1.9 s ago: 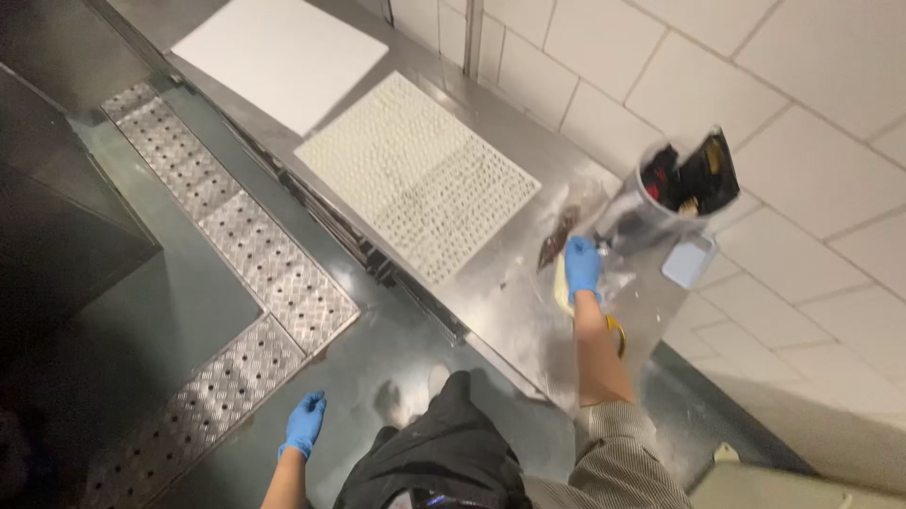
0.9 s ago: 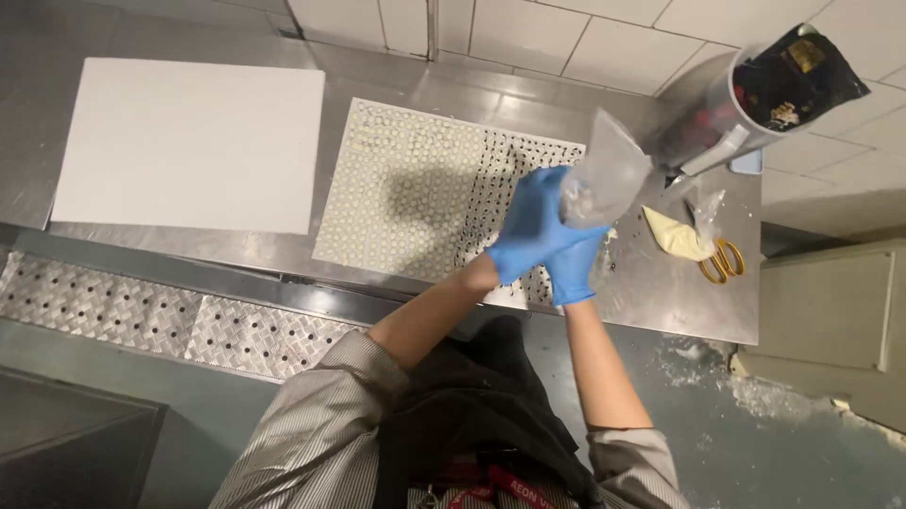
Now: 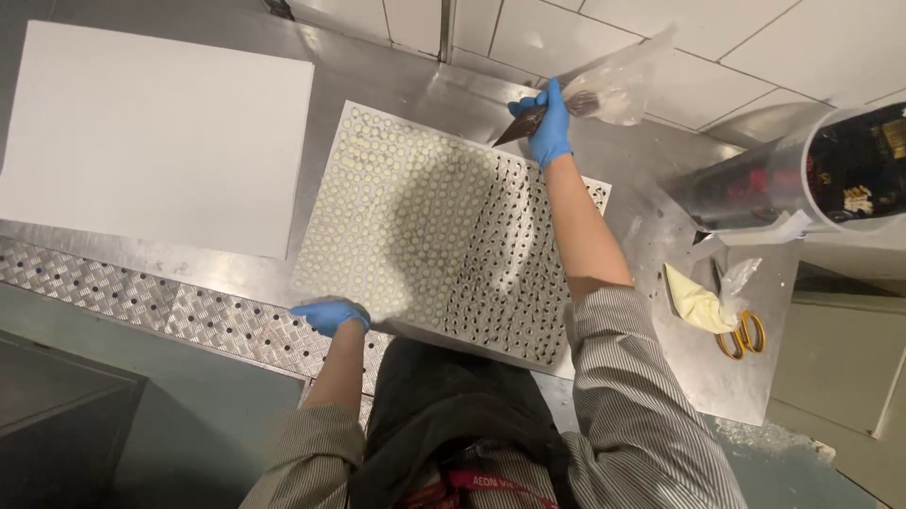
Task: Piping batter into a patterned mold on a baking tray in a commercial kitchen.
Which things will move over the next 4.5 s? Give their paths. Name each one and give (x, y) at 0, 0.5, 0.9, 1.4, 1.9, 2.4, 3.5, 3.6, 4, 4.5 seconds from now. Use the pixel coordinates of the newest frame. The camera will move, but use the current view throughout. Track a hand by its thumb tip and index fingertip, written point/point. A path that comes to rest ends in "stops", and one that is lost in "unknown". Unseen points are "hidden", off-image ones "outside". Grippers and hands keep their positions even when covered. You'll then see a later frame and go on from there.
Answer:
clear piping bag of dark chocolate: (583, 100) (574, 106) (573, 110) (565, 109) (567, 106) (567, 107) (581, 109) (574, 118) (562, 127) (579, 138)
left hand: (303, 300)/(309, 311) (311, 315)/(289, 323) (323, 318)/(289, 326) (303, 310)/(300, 317) (302, 309)/(300, 317) (287, 313)/(314, 302) (289, 310)/(315, 303) (290, 309)/(318, 300) (290, 313)/(323, 300) (292, 317)/(314, 311)
right hand: (560, 79)/(545, 101) (543, 86)/(539, 112) (543, 90)/(541, 119) (535, 94)/(532, 121) (535, 92)/(535, 120) (537, 92)/(533, 118) (558, 87)/(542, 118) (547, 101)/(537, 135) (522, 120)/(523, 155) (536, 120)/(524, 152)

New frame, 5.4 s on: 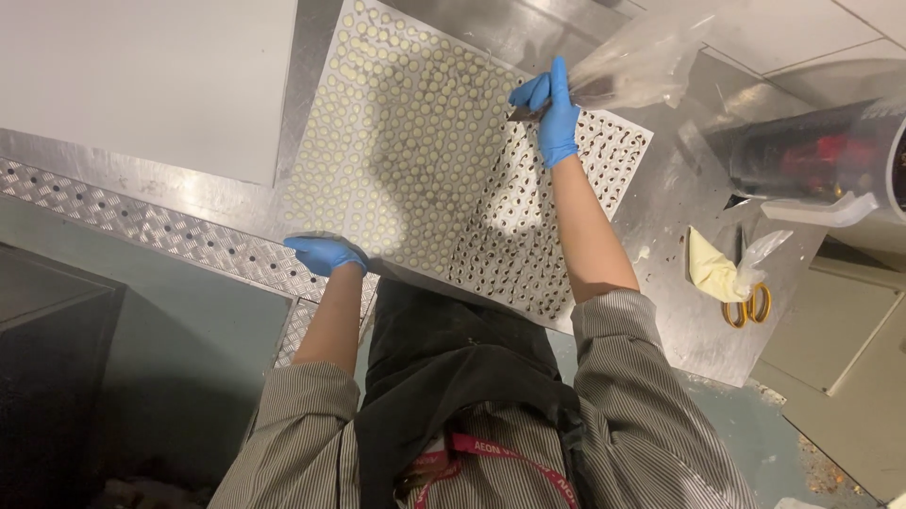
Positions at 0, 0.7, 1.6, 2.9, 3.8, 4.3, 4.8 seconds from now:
clear piping bag of dark chocolate: (604, 82) (588, 90) (582, 101) (562, 120) (562, 128) (558, 126) (549, 134)
right hand: (558, 61)/(540, 102) (539, 78)/(526, 112) (535, 92)/(518, 125) (509, 122)/(512, 156) (507, 130)/(508, 166) (505, 127)/(507, 163) (494, 140)/(500, 175)

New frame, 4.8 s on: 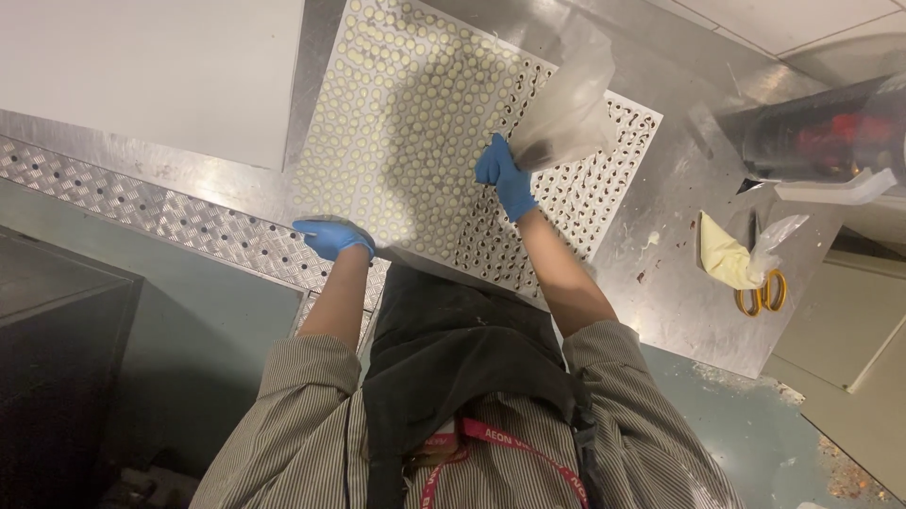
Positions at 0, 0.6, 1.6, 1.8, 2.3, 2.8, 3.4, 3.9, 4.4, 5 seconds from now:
clear piping bag of dark chocolate: (552, 130) (562, 137) (554, 142) (536, 147) (535, 147) (529, 151) (550, 154) (686, 284) (639, 244) (628, 236)
left hand: (293, 224)/(316, 223) (291, 225)/(311, 224) (291, 224)/(311, 224) (290, 222)/(312, 223) (290, 223)/(313, 223) (288, 221)/(313, 222) (290, 222)/(313, 223) (287, 221)/(315, 215) (292, 184)/(314, 192) (231, 163)/(277, 174)
right hand: (497, 137)/(503, 171) (506, 136)/(495, 171) (502, 146)/(489, 180) (486, 154)/(488, 187) (484, 154)/(487, 187) (477, 163)/(483, 197) (496, 160)/(486, 192) (675, 255)/(633, 263) (625, 205)/(590, 216) (607, 196)/(580, 214)

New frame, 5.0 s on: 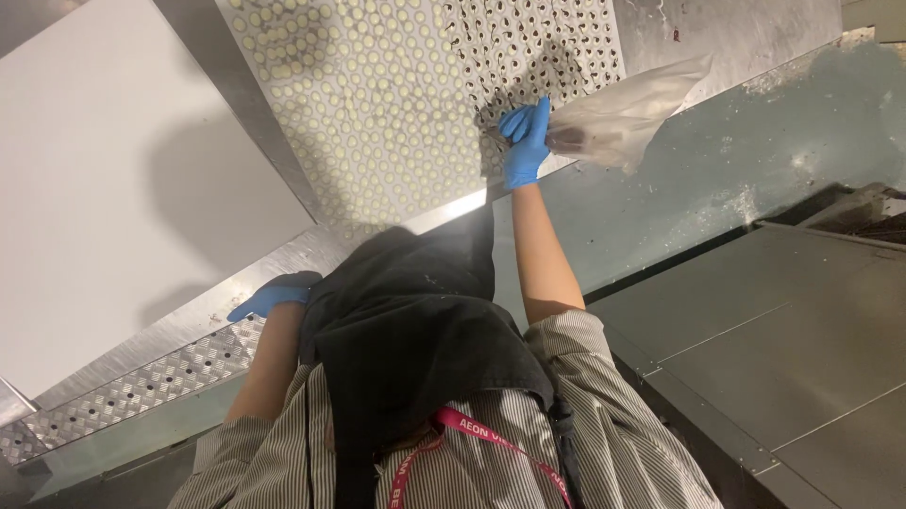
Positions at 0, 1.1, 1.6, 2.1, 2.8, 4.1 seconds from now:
clear piping bag of dark chocolate: (589, 131) (590, 151) (591, 163) (594, 170) (580, 163) (574, 157)
left hand: (199, 305)/(245, 277) (254, 264)/(300, 234) (257, 254)/(302, 225) unknown
right hand: (545, 102)/(528, 136) (548, 122)/(528, 156) (551, 137)/(530, 169) (557, 141)/(530, 163) (533, 137)/(518, 162) (528, 142)/(515, 172)

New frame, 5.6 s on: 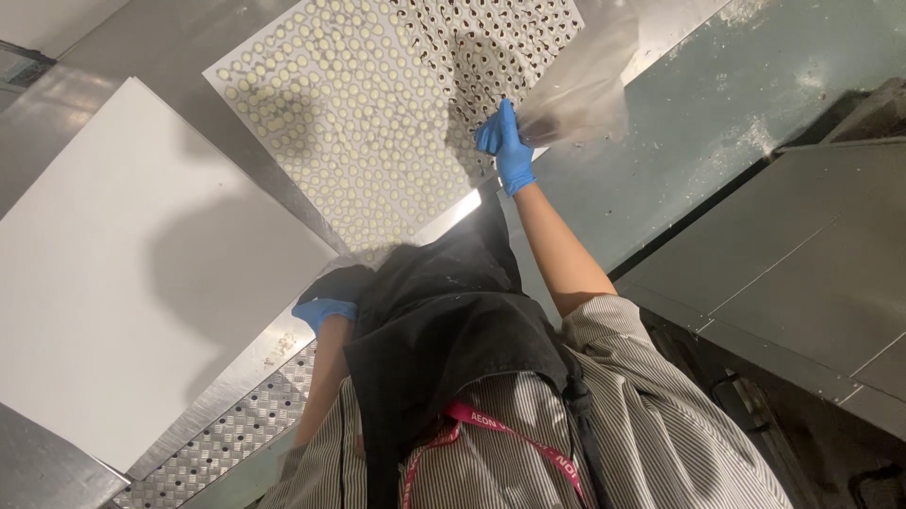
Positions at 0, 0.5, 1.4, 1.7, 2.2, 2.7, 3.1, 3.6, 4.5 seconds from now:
clear piping bag of dark chocolate: (558, 110) (548, 107) (543, 93) (555, 90) (539, 79) (548, 73) (539, 67) (543, 64) (535, 53)
right hand: (507, 106)/(495, 134) (495, 105)/(492, 128) (492, 94)/(488, 122) (501, 84)/(487, 119) (488, 78)/(484, 109) (496, 66)/(490, 101) (489, 66)/(483, 96) (492, 58)/(485, 93) (484, 48)/(480, 81)

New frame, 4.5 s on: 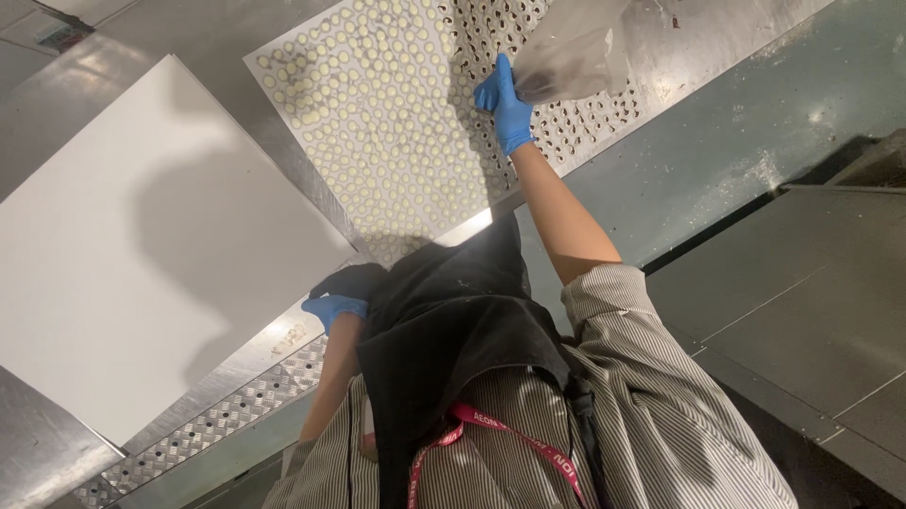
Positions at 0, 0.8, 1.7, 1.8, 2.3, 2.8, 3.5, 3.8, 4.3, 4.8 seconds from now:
clear piping bag of dark chocolate: (553, 68) (565, 64) (560, 48) (552, 46) (546, 45) (548, 39) (563, 43) (547, 28) (551, 25) (541, 18)
left hand: (292, 297)/(311, 260) (232, 349)/(258, 302) (236, 361)/(261, 312) (235, 362)/(260, 313) (237, 368)/(261, 318) (293, 302)/(313, 261) (299, 306)/(318, 265) (295, 309)/(317, 265) (293, 314)/(317, 269) (304, 311)/(328, 269)
right hand: (504, 60)/(497, 90) (512, 50)/(499, 82) (509, 37)/(500, 74) (503, 38)/(495, 71) (498, 39)/(483, 60) (500, 30)/(491, 60) (509, 26)/(498, 61) (495, 19)/(486, 50) (497, 11)/(487, 50) (489, 12)/(478, 37)

